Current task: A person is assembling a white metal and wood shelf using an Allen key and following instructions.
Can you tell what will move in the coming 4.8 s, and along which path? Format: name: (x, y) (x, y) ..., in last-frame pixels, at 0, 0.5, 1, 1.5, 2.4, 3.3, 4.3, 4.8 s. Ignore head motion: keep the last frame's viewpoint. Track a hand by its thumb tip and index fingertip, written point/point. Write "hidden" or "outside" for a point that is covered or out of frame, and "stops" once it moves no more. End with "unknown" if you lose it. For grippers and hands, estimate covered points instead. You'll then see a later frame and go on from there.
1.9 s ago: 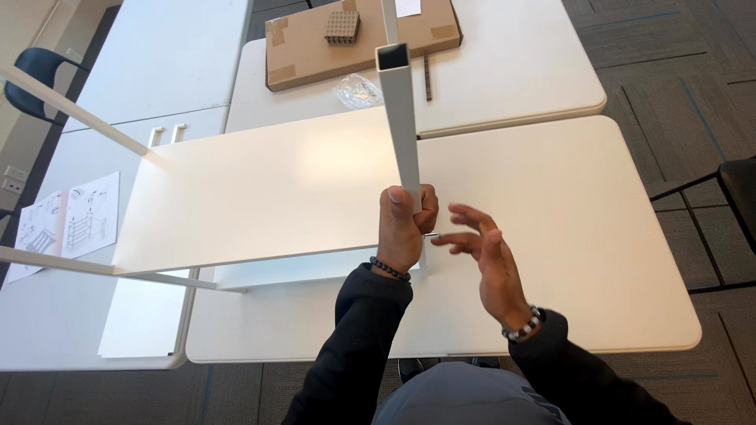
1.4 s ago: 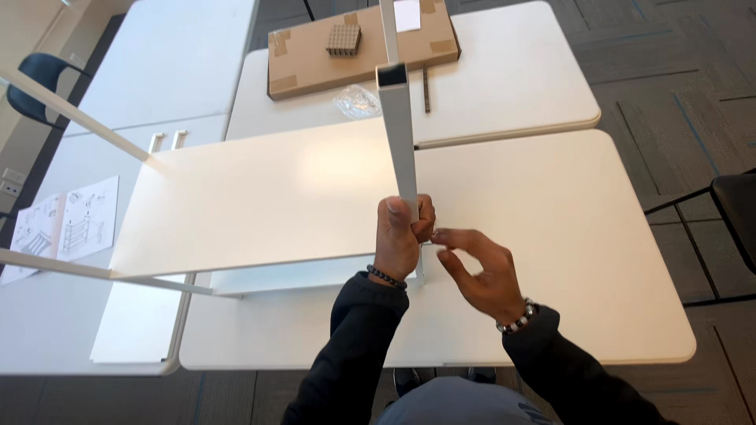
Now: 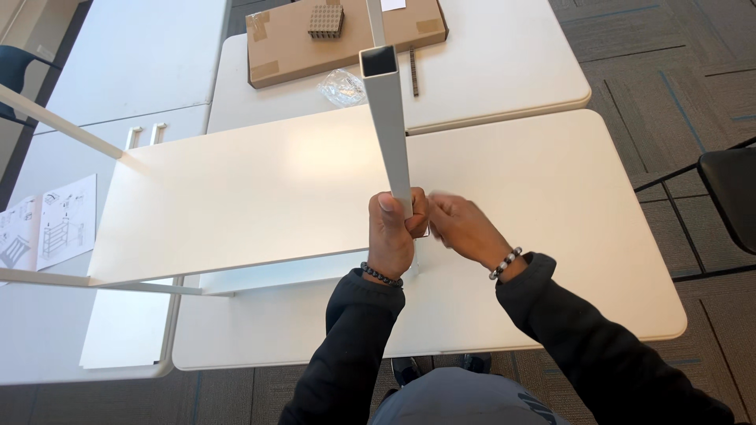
metal Allen key: (428, 233) (427, 232) (424, 230) (425, 222) (414, 106) (411, 122) (405, 106) (410, 121)
left hand: (377, 198)/(414, 228) (376, 198)/(416, 226) (369, 198)/(411, 226) (362, 199)/(407, 228) (348, 20)/(402, 45) (358, 29)/(397, 70) (359, 31)/(398, 71) outside/(397, 19)
right hand: (423, 199)/(429, 227) (422, 235)/(416, 213) (420, 221)/(423, 226) (433, 220)/(434, 232) (420, 108)/(410, 119) (406, 110)/(405, 115) (406, 108)/(410, 108) (404, 101)/(406, 105)

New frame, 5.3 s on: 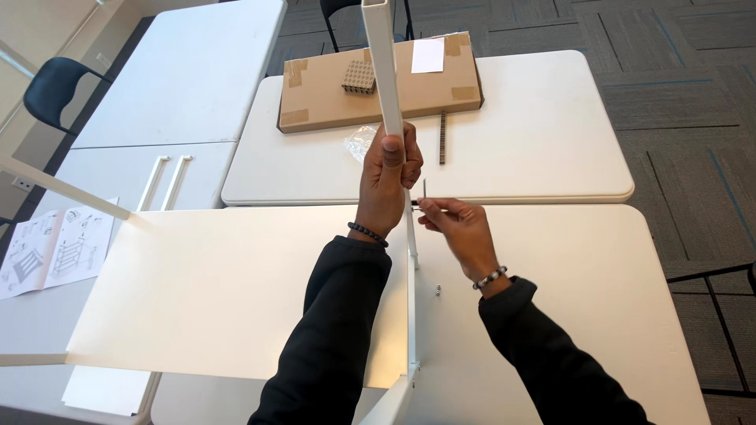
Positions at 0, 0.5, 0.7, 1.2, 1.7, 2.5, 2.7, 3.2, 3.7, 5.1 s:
metal Allen key: (424, 192) (423, 204) (421, 228) (421, 194) (416, 209) (414, 214) (414, 213) (414, 216) (414, 205) (462, 420)
left hand: (388, 139)/(418, 150) (387, 138)/(415, 150) (385, 137)/(416, 148) (386, 138)/(415, 150) (388, 140)/(416, 152) (386, 144)/(414, 154) (387, 147)/(414, 160) (387, 148)/(415, 158) (384, 147)/(414, 155) outside/(385, 393)
right hand: (422, 204)/(420, 199) (419, 202)/(425, 193) (419, 209)/(415, 222) (438, 200)/(423, 188) (423, 205)/(418, 217) (424, 210)/(415, 226) (424, 216)/(416, 228) (421, 214)/(413, 229) (418, 212)/(412, 231) (469, 402)/(456, 394)

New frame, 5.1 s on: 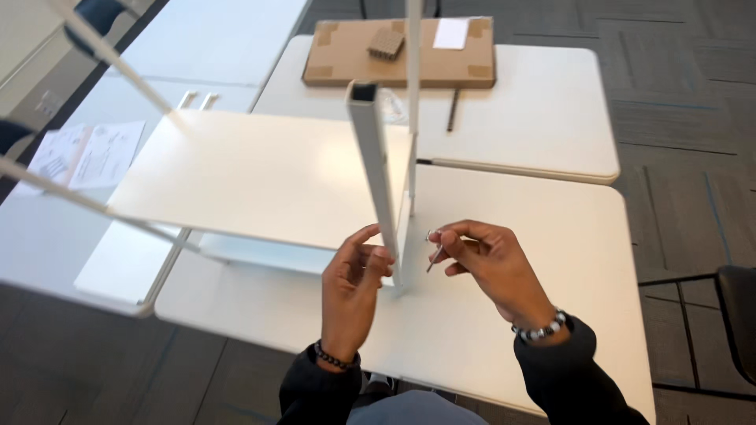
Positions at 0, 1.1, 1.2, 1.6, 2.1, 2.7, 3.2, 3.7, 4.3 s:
metal Allen key: (435, 251) (44, 357) (25, 333) outside (96, 162) (161, 120) (165, 119) (174, 124) (170, 96)
left hand: (378, 248)/(378, 229) (18, 360)/(64, 317) (1, 332)/(45, 298) outside (85, 149)/(103, 152) (158, 114)/(164, 113) (160, 114)/(169, 113) (170, 118)/(179, 117) (161, 94)/(176, 96)
right hand: (442, 232)/(433, 239) (49, 348)/(68, 317) (51, 327)/(70, 302) (48, 187)/(59, 183) (182, 108)/(190, 101) (188, 102)/(216, 122) (184, 101)/(212, 124) stops

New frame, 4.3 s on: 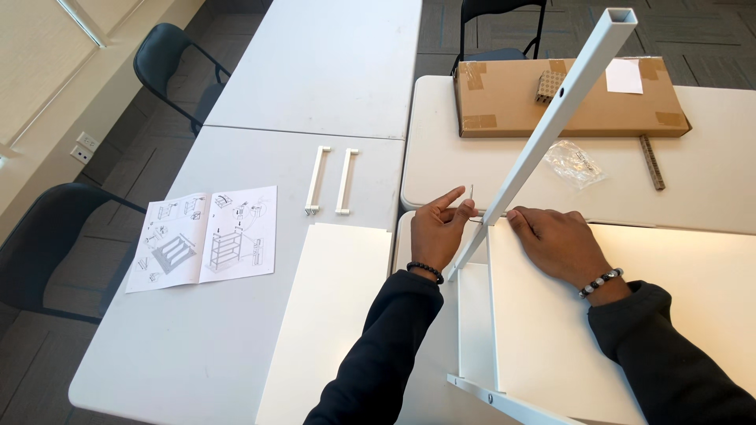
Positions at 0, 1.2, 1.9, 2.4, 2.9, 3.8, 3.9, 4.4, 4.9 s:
metal Allen key: (471, 198) (467, 230) (470, 225) (472, 226) (472, 226) (473, 223) (466, 229) (463, 383) (472, 411)
left hand: (471, 199)/(467, 195) (477, 251)/(484, 224) (471, 241)/(482, 223) (462, 244)/(484, 222) (464, 238)/(482, 220) (459, 229)/(473, 221) (451, 229)/(464, 219) (463, 382)/(464, 377) (481, 402)/(484, 400)
right hand: (509, 206)/(512, 226) (512, 213)/(505, 221) (513, 212)/(512, 227) (513, 212)/(510, 224) (515, 213)/(510, 220) (512, 212)/(516, 231) (514, 212)/(518, 231) (512, 208)/(511, 220) (514, 206)/(511, 208)

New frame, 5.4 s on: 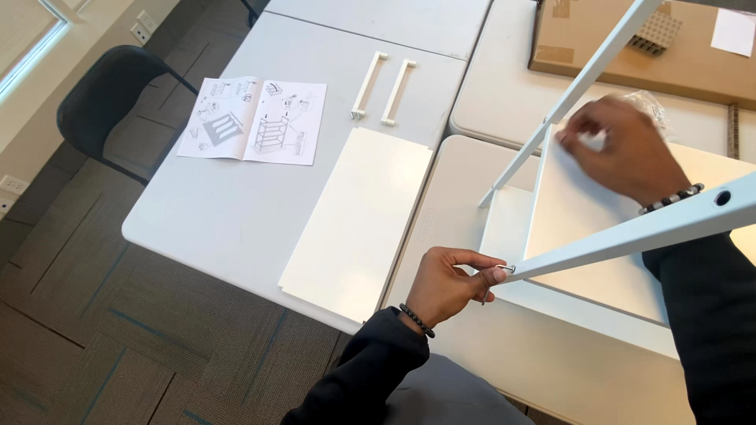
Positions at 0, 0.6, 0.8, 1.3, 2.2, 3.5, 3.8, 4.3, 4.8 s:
metal Allen key: (491, 277) (496, 270) (495, 266) (500, 258) (499, 276) (498, 265) stops
left hand: (507, 271)/(504, 270) (500, 275)/(502, 265) (498, 267)/(500, 262) (498, 253)/(503, 237) (503, 304)/(497, 285) (481, 275)/(513, 265) (474, 269)/(513, 265) (491, 266)/(510, 262) (490, 253)/(509, 260)
right hand: (564, 137)/(568, 138) (503, 244)/(526, 253) (502, 242)/(526, 252) (504, 224)/(516, 242) (521, 198)/(516, 205) (507, 214)/(508, 218) stops

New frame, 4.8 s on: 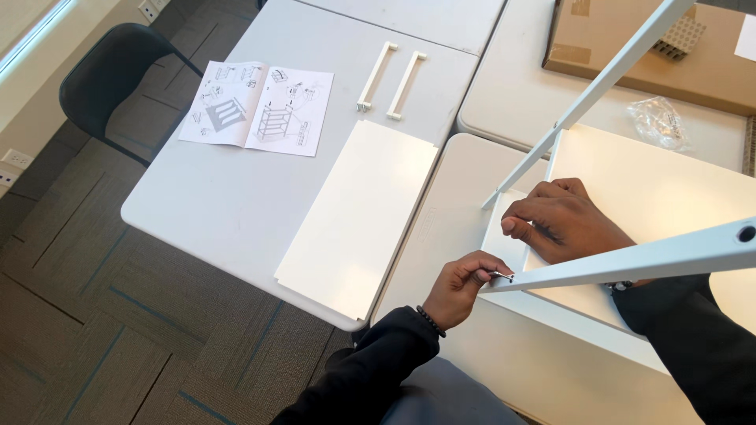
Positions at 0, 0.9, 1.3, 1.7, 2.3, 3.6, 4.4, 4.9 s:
metal Allen key: (499, 275) (500, 281) (499, 286) (502, 287) (484, 270) (301, 228) (305, 202) (302, 200)
left hand: (489, 267)/(509, 275) (493, 278)/(500, 277) (493, 284)/(503, 285) (487, 282)/(509, 285) (457, 260)/(484, 263) (298, 223)/(297, 222) (304, 215)/(307, 213) (338, 217)/(320, 210)
right hand: (508, 226)/(512, 238) (504, 230)/(510, 242) (502, 233)/(514, 243) (501, 251)/(513, 255) (505, 270)/(512, 270) (363, 221)/(358, 241) (364, 235)/(383, 226) (377, 238)/(409, 238)

